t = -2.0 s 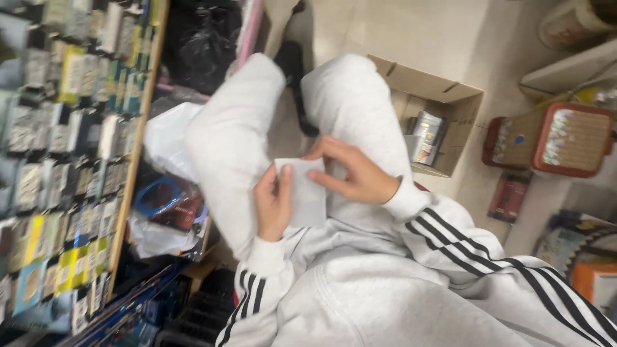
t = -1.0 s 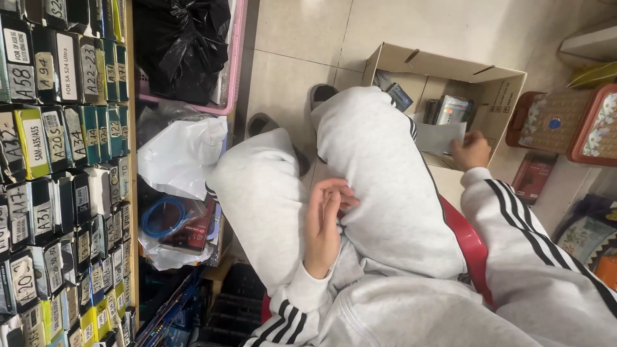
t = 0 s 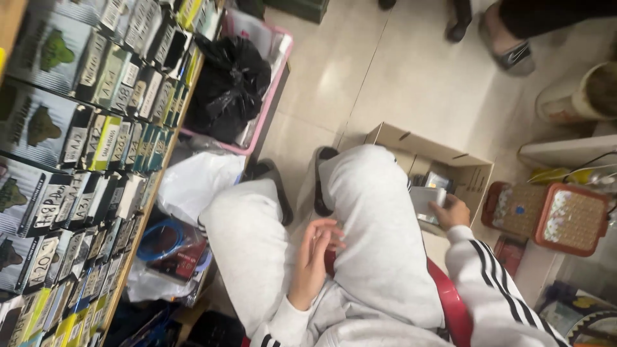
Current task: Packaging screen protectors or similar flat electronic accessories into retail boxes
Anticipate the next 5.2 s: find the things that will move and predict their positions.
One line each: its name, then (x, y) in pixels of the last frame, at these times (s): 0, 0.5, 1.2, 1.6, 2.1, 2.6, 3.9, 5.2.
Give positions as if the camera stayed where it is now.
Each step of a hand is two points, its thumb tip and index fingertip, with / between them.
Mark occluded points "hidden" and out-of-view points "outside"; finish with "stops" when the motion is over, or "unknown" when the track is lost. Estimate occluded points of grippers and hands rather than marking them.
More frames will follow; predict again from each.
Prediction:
first stack of white sleeves: (427, 200) (484, 222) (323, 262) (317, 247) (319, 233) (317, 233) (162, 186) (174, 173)
anti-static screen protector box: hidden hidden hidden hidden hidden hidden (244, 140) (264, 167)
left hand: (326, 231)/(335, 227) (314, 249)/(344, 247) (322, 260)/(353, 234) (314, 237)/(306, 204) (317, 221)/(317, 202) (312, 220)/(312, 203) (143, 177)/(124, 139) (158, 161)/(127, 146)
right hand: (431, 203)/(445, 196) (526, 241)/(520, 216) (411, 158)/(410, 157) (387, 181)/(396, 164) (380, 182)/(385, 165) (384, 180)/(385, 163) (244, 161)/(240, 102) (264, 198)/(245, 149)

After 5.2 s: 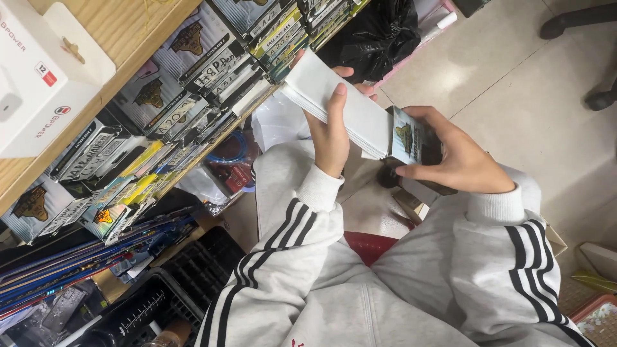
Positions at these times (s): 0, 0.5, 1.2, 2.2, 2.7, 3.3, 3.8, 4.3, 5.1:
first stack of white sleeves: (337, 104) (380, 95) hidden hidden hidden hidden hidden hidden hidden
anti-static screen protector box: (415, 143) (417, 136) (422, 112) (420, 115) (419, 116) (246, 189) (98, 276) (105, 225) hidden
left hand: (340, 85)/(305, 53) (362, 92)/(381, 65) (400, 109)/(414, 70) (393, 108)/(414, 73) (392, 108)/(401, 80) (212, 224)/(213, 210) (94, 326)/(109, 325) (92, 257)/(123, 227) (291, 207)/(287, 202)
right hand: (399, 172)/(401, 115) (399, 149)/(410, 98) (397, 140)/(432, 79) (399, 141)/(428, 82) (393, 145)/(425, 82) (404, 126)/(406, 106) (376, 144)/(374, 128) (382, 152)/(378, 133) (507, 225)/(515, 235)

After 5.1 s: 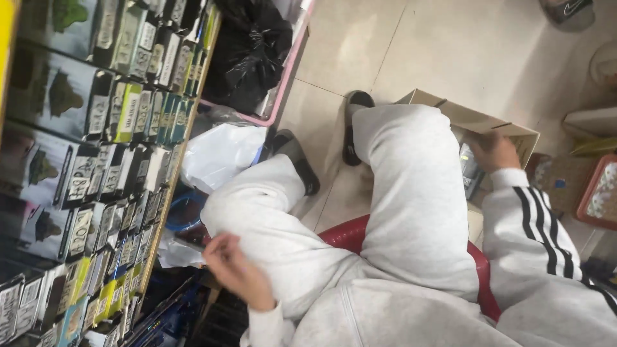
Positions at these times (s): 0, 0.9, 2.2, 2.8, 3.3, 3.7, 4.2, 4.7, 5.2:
black Super X Glass box: (469, 166) (463, 160) (292, 41) (290, 40) (271, 53) (244, 101) (282, 49) (286, 37) (295, 32)
second stack of white sleeves: hidden hidden hidden hidden hidden hidden (281, 128) (273, 122) (273, 109)
left hand: (232, 240)/(228, 238) (273, 198)/(266, 195) (294, 117)/(268, 86) (272, 115)/(272, 110) (224, 110)/(259, 93) (207, 112)/(248, 91) (252, 113)/(290, 92) (290, 113)/(251, 85) (291, 114)/(265, 95)
right hand: (466, 140)/(481, 143) (444, 174)/(476, 172) (281, 57)/(286, 61) (264, 62)/(294, 54) (256, 117)/(276, 26) (259, 151)/(238, 67) (265, 102)/(298, 10) (263, 81)/(302, 21) (270, 52)/(308, 41)

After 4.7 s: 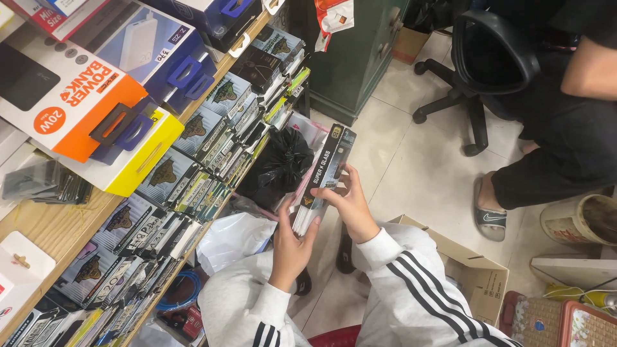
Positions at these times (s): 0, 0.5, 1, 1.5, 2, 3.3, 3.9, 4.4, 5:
black Super X Glass box: (326, 169) (332, 167) (338, 163) (343, 161) (340, 161) (404, 158) (440, 291) (433, 291) hidden
second stack of white sleeves: (304, 220) (304, 210) (307, 207) (307, 208) (305, 211) (283, 218) (314, 224) (331, 225) (337, 214)
left hand: (318, 216)/(292, 191) (317, 217)/(299, 200) (310, 219)/(301, 206) (311, 218)/(295, 206) (313, 219)/(300, 214) (258, 209)/(273, 202) (292, 214)/(301, 211) (320, 206)/(320, 209) (324, 202)/(329, 198)
right hand: (307, 192)/(335, 160) (317, 176)/(336, 171) (329, 174)/(332, 170) (338, 169)/(337, 171) (335, 169)/(333, 174) (412, 158)/(406, 167) (447, 285)/(449, 286) (439, 261)/(441, 270) (458, 225)/(456, 225)

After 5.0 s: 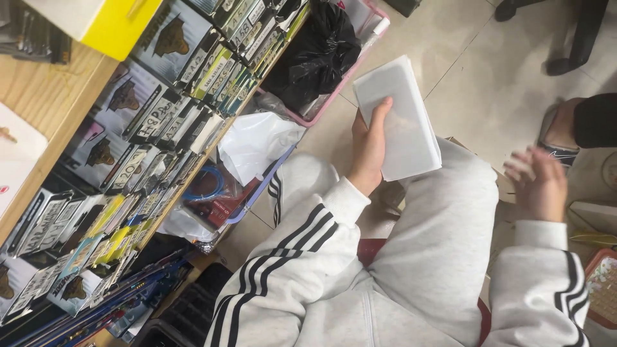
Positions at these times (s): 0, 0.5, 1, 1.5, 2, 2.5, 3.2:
second stack of white sleeves: (397, 119) (333, 127) (374, 115) (369, 135) (381, 138) (372, 137) (362, 138)
black screen protector with gold print: hidden hidden hidden hidden (420, 63) (467, 40) (403, 69)
left hand: (386, 100)/(388, 98) (341, 109)/(325, 100) (360, 92)/(359, 87) (375, 110)/(372, 136) (385, 116)/(382, 137) (372, 115)/(374, 131) (362, 119)/(369, 124)
right hand: (532, 153)/(528, 152) (345, 86)/(350, 63) (415, 65)/(412, 52) (400, 69)/(390, 84) (431, 53)/(420, 54) (516, 14)/(494, 14) (430, 41)/(414, 34)

